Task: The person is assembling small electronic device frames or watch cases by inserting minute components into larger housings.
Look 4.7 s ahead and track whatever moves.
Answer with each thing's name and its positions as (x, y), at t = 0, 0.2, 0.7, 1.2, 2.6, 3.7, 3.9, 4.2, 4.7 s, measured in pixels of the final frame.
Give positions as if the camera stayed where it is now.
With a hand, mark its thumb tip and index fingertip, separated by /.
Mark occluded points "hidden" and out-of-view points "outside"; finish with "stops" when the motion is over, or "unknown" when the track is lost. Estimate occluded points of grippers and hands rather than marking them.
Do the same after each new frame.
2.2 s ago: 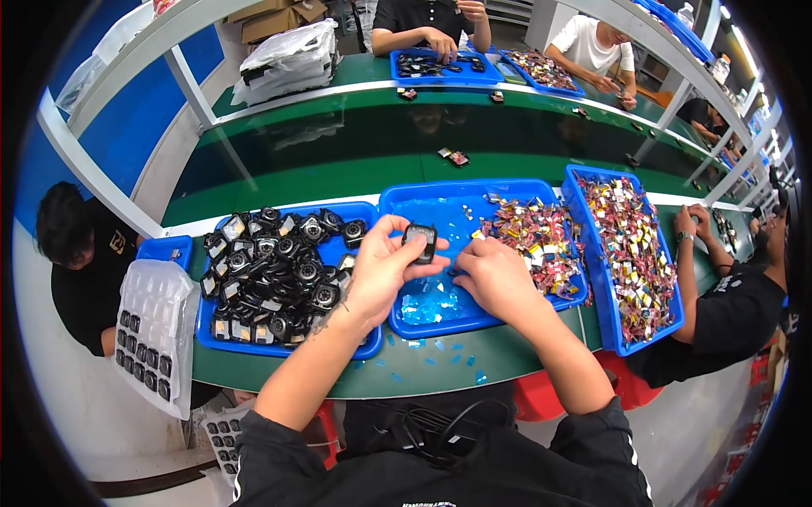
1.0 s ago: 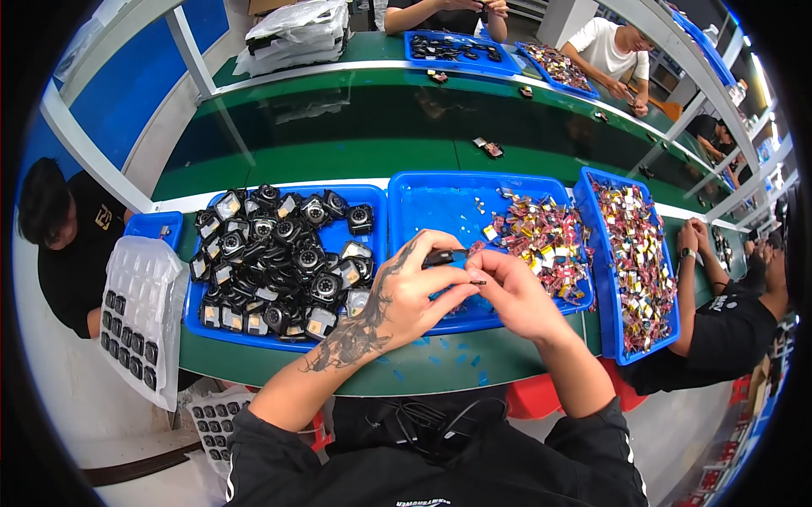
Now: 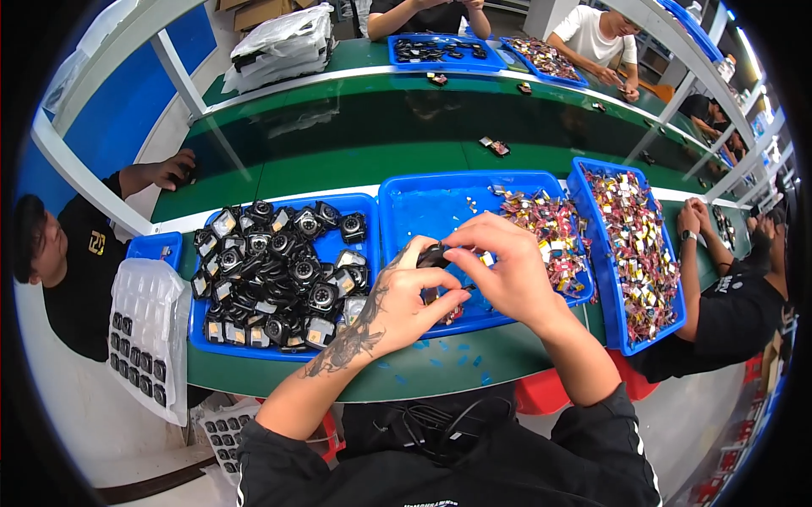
black watch case: (433, 256) (442, 256) (424, 241) (427, 245) (468, 263) (485, 276) (481, 267) (473, 261) (481, 282)
red circuit board with battery: (452, 312) (448, 308) (448, 293) (447, 298) (459, 302) (484, 302) (481, 307) (478, 293) (491, 310)
left hand: (461, 298)/(456, 286) (461, 291)/(458, 281) (451, 274)/(447, 267) (451, 277)/(448, 269) (455, 279)/(467, 248) (458, 298)/(466, 259) (456, 286)/(463, 250) (452, 278)/(455, 234) (465, 309)/(484, 289)
right hand: (461, 251)/(451, 241) (483, 230)/(476, 223) (475, 262)/(469, 239) (472, 271)/(471, 244) (474, 287)/(474, 275) (479, 287)/(510, 283) (470, 279)/(497, 264) (485, 296)/(484, 288) (498, 304)/(495, 297)

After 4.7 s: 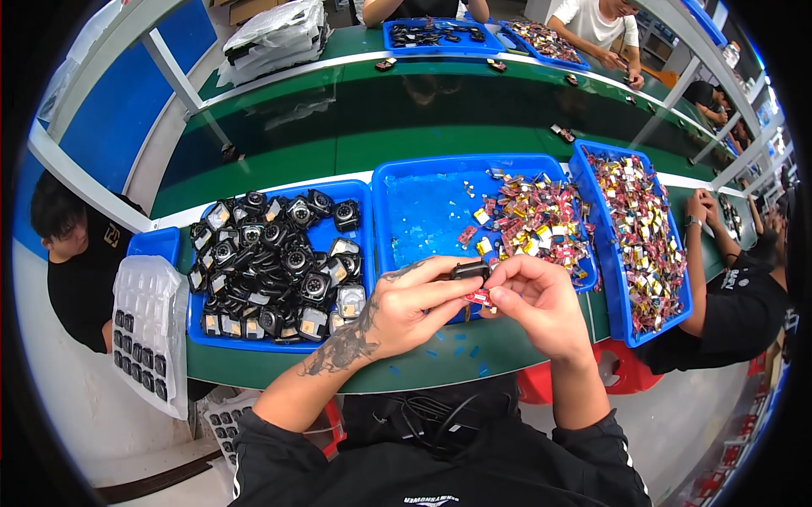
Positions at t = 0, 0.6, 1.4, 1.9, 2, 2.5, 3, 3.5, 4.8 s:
black watch case: (469, 270) (466, 268) (415, 232) (445, 130) (443, 131) (414, 137) stops
red circuit board with battery: (481, 299) (475, 283) (422, 248) (439, 127) (437, 128) (407, 135) stops
black watch case: hidden hidden hidden hidden hidden (348, 172) (377, 215) (425, 243) (428, 233)
red circuit board with battery: hidden hidden hidden hidden hidden hidden (435, 307) (459, 267) (480, 262)
left hand: (458, 298)/(476, 277) (464, 293)/(474, 266) (425, 249)/(399, 202) (505, 359)/(537, 365) (499, 368)/(527, 373) (335, 188)/(286, 153) (381, 200)/(380, 193) (455, 280)/(457, 270) (428, 242)/(427, 206)
right hand: (491, 293)/(488, 285) (477, 288)/(491, 273) (439, 249)/(441, 210) (453, 129)/(463, 113) (408, 133)/(412, 112) (351, 163)/(346, 169) (446, 298)/(441, 289) (464, 256)/(468, 247) (488, 250)/(485, 241)

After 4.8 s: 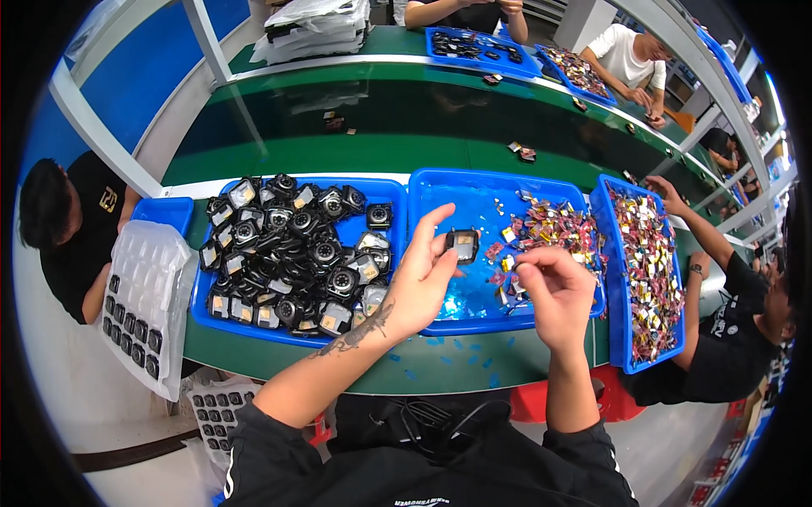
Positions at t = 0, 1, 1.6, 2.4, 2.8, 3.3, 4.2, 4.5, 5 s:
black watch case: (462, 245) (510, 257) (513, 254) (531, 299) (520, 297) (518, 276) (483, 274) (463, 225) (505, 156)
red circuit board with battery: (510, 279) (499, 291) (506, 285) (544, 309) (525, 320) (524, 304) (483, 295) (468, 249) (509, 159)
left hand: (462, 253)/(464, 218) (480, 279)/(491, 245) (474, 263)/(485, 226) (477, 315)/(486, 291) (493, 319)/(494, 315) (495, 309)/(507, 279) (484, 295)/(493, 242) (456, 262)/(448, 206) (385, 236)/(378, 215)
right hand: (519, 268)/(517, 260) (494, 274)/(501, 270) (484, 300)/(496, 287) (517, 302)/(514, 300) (516, 308)/(519, 300) (506, 296)/(525, 286) (496, 290)/(507, 262) (482, 232)/(487, 200) (486, 150)/(489, 139)

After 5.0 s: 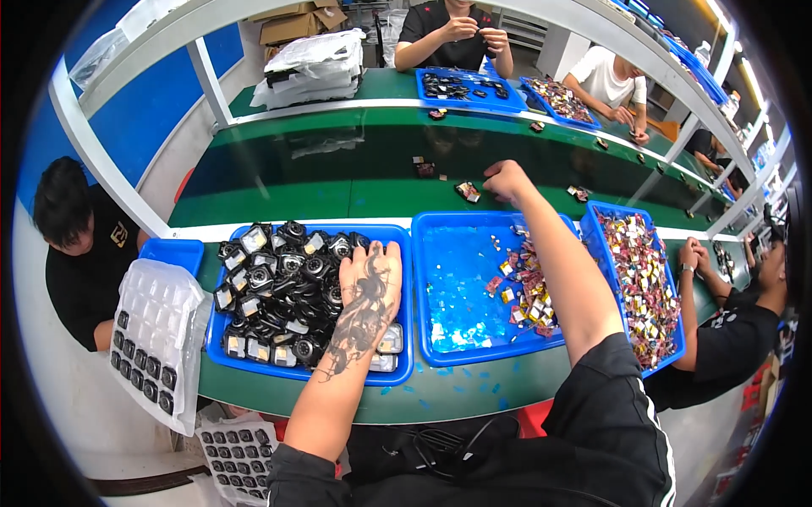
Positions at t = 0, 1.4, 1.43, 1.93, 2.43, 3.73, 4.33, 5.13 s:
black watch case: hidden (483, 291) (482, 291) (474, 289) (476, 294) (488, 295) (498, 297) (500, 303)
red circuit board with battery: hidden (509, 313) (509, 313) (496, 300) (497, 306) (489, 327) (501, 324) (494, 336)
left hand: (393, 273)/(386, 254) (501, 321)/(497, 318) (501, 320)/(498, 317) (490, 312)/(491, 305) (492, 313)/(496, 321) (479, 305)/(480, 281) (485, 316)/(486, 287) (486, 325)/(494, 290)
right hand: (484, 186)/(486, 175) (505, 298)/(511, 293) (504, 297)/(510, 293) (497, 295)/(506, 293) (500, 313)/(495, 290) (496, 316)/(496, 309) (508, 315)/(511, 306) (502, 312)/(522, 311)

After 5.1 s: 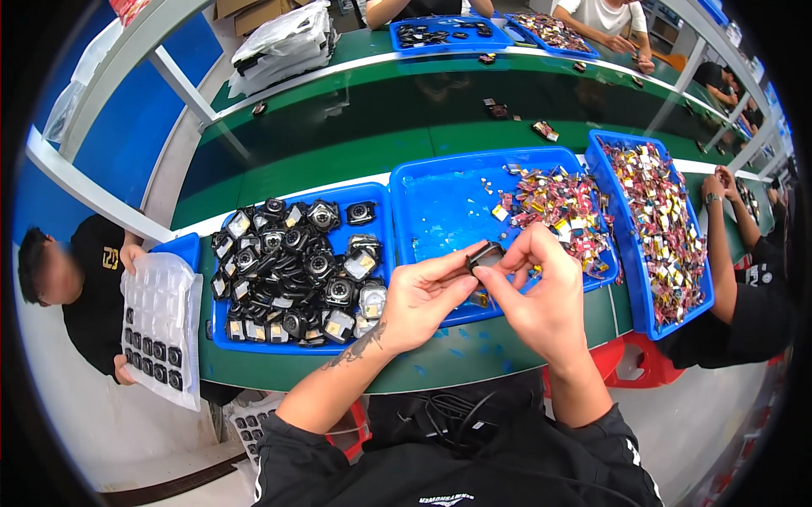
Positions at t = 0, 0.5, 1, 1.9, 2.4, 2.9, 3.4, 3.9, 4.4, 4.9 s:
black watch case: (485, 257) (485, 259) (462, 253) (486, 269) (473, 275) (471, 271) (488, 268) (427, 265) (379, 257) (444, 130)
red circuit board with battery: (481, 295) (490, 300) (481, 284) (497, 285) (488, 290) (480, 267) (497, 272) (435, 261) (382, 256) (435, 125)
left hand: (473, 283)/(480, 243) (459, 269)/(468, 232) (464, 276)/(475, 245) (485, 293)/(491, 286) (479, 301)/(482, 291) (484, 294)/(487, 262) (479, 287)/(489, 260) (477, 278)/(462, 219) (474, 272)/(462, 228) (376, 260)/(357, 239)
right hand: (486, 268)/(509, 265) (490, 272)/(498, 252) (501, 278)/(507, 272) (508, 289)/(510, 280) (492, 299)/(503, 272) (495, 286)/(517, 265) (491, 291)/(510, 254) (487, 282)/(497, 244) (485, 271)/(495, 238) (454, 139)/(464, 120)

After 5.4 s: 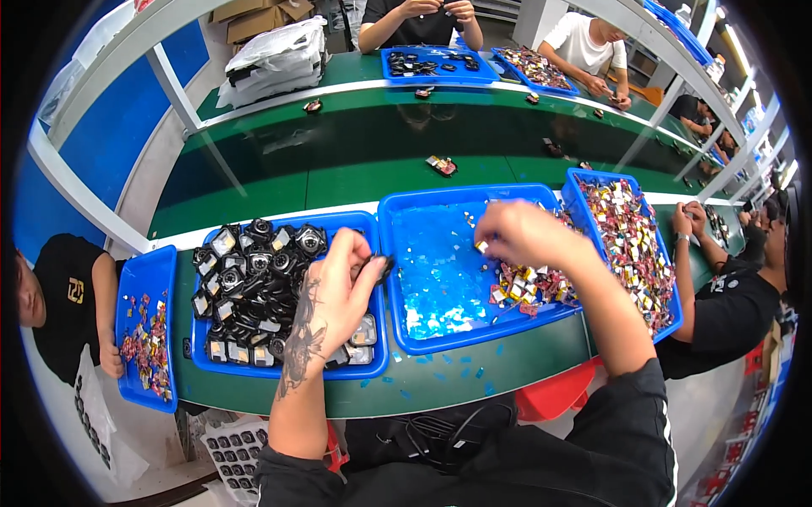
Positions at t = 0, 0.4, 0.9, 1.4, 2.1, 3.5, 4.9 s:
black watch case: (379, 266) (420, 271) (437, 275) (442, 279) (459, 275) (459, 276) (469, 291)
red circuit board with battery: (485, 246) (486, 250) (462, 291) (462, 316) (456, 317) (466, 299) (482, 312)
left hand: (378, 263)/(364, 259) (439, 281)/(443, 250) (459, 306)/(454, 297) (460, 305)/(464, 302) (453, 291)/(459, 261) (444, 290)/(457, 258) (468, 313)/(473, 280)
right hand: (491, 252)/(487, 242) (501, 258)/(501, 252) (468, 287)/(472, 281) (467, 298)/(457, 283) (464, 293)/(464, 284) (477, 309)/(480, 298) (481, 301)/(502, 278)

